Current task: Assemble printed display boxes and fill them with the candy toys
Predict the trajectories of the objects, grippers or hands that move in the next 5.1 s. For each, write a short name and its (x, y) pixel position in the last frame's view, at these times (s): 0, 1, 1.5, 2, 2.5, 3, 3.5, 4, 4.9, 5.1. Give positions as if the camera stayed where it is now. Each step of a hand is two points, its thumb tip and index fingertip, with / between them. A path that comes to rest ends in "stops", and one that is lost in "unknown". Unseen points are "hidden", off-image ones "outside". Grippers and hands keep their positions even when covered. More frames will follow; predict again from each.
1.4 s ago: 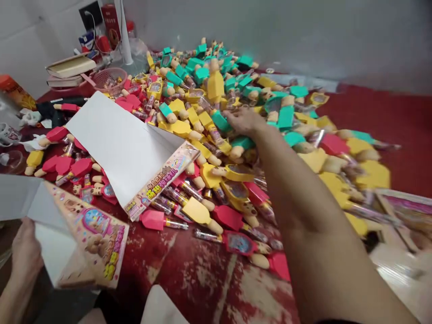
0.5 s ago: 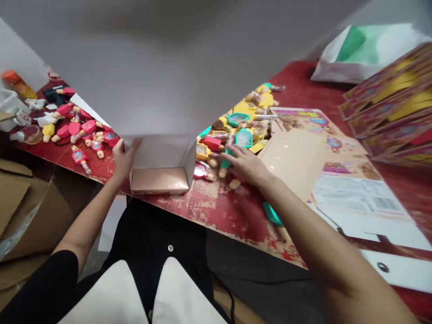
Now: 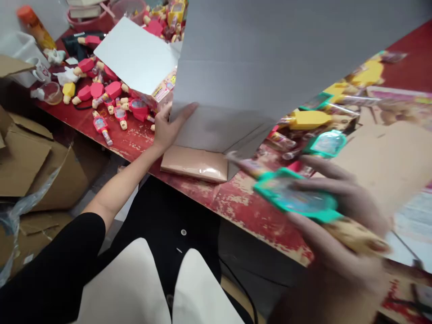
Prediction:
printed display box with tall lid: (219, 103) (218, 93) (224, 101) (227, 109) (234, 112) (226, 77) (222, 107) (222, 111) (235, 95) (230, 94)
green candy toy: (297, 196) (194, 131) (199, 129) (205, 134) (206, 132) (193, 119) (201, 123) stops
green candy toy: (327, 144) (327, 144) (327, 144) (300, 160) (214, 141) (203, 136) stops
green candy toy: (319, 101) (319, 101) hidden hidden hidden (315, 93) (243, 161) (213, 154) (199, 149) (198, 154)
red candy toy: hidden hidden hidden hidden hidden (261, 154) (261, 154) (261, 154) (261, 159) (329, 180)
left hand: (194, 106)/(191, 107) (195, 114)/(190, 104) (213, 113)/(201, 103) (223, 117)/(209, 109) (227, 109)/(213, 113) (192, 92)/(183, 95) (214, 90)/(207, 87) (219, 88)/(213, 90) (187, 150)/(185, 112) (184, 163)/(175, 126)
right hand: (284, 205)/(293, 170) (188, 139)/(191, 123) (327, 105)/(337, 91) (258, 165)/(311, 139) (195, 151)/(224, 131) (313, 65)/(324, 69) (234, 169)/(255, 154) (202, 162)/(210, 153) (246, 168)/(267, 158) (284, 185)/(326, 176)

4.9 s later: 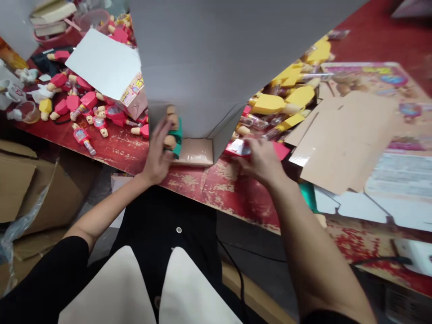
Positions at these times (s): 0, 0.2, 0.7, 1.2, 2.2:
printed display box with tall lid: (189, 95) (185, 94) (188, 101) (186, 105) (196, 123)
red candy toy: (239, 148) (298, 158) hidden hidden (167, 130)
left hand: (160, 151)/(152, 115) (159, 163)/(144, 130) (162, 153)/(148, 135) (163, 155)/(160, 136) (172, 132)/(161, 109)
right hand: (226, 159)/(243, 146) (260, 169)/(295, 155) unknown

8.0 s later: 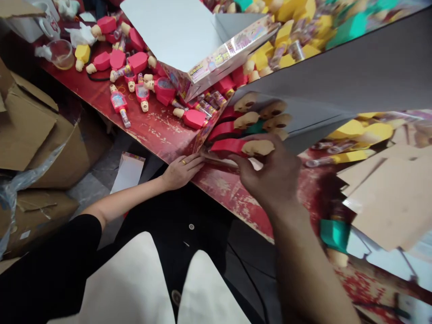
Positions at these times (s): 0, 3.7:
printed display box with tall lid: (263, 99) (303, 74)
red candy toy: (231, 147) (228, 138)
left hand: (197, 171)/(204, 165) (277, 44)/(266, 37)
right hand: (232, 152)/(234, 139) (309, 140)/(318, 125)

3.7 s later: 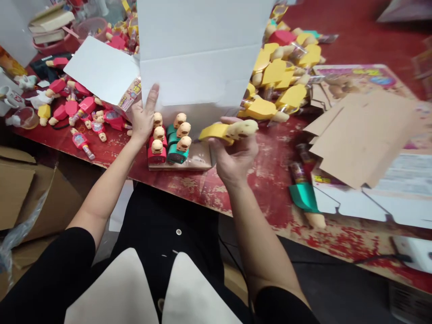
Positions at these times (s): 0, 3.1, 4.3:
printed display box with tall lid: (189, 95) (179, 83) (186, 64)
yellow candy toy: (217, 132) (189, 114) hidden
left hand: (158, 85)/(159, 76) (250, 171)/(252, 147) (204, 135)/(213, 108)
right hand: (212, 139)/(219, 124) (269, 144)/(255, 136) (218, 131)/(218, 115)

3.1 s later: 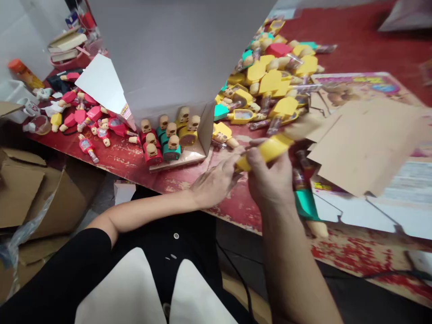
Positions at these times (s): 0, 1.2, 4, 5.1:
printed display box with tall lid: (172, 95) (176, 79) (135, 119) (141, 118)
yellow candy toy: (271, 148) hidden (150, 163) (159, 159)
left hand: (243, 175)/(245, 152) (197, 141)/(205, 116) (143, 175)/(149, 145) (162, 158)/(165, 147)
right hand: (254, 148)/(244, 142) (215, 137)/(215, 122) (207, 178)/(214, 154) unknown

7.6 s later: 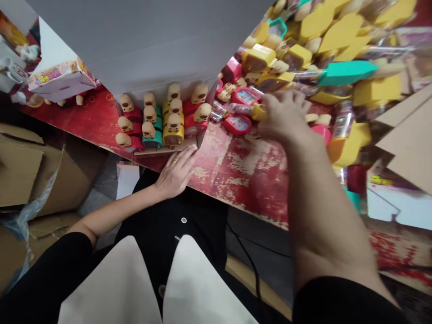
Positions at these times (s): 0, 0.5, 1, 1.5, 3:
red candy toy: (238, 124) (249, 125) (248, 142) (275, 164) (186, 132)
left hand: (193, 172)/(198, 157) (217, 163)/(218, 157) (239, 164)/(239, 159) (220, 180)/(223, 174) (155, 145)/(103, 113)
right hand: (253, 118)/(254, 101) (255, 133)/(260, 134) (277, 151)/(279, 152) (245, 169)/(266, 164) (181, 131)/(226, 55)

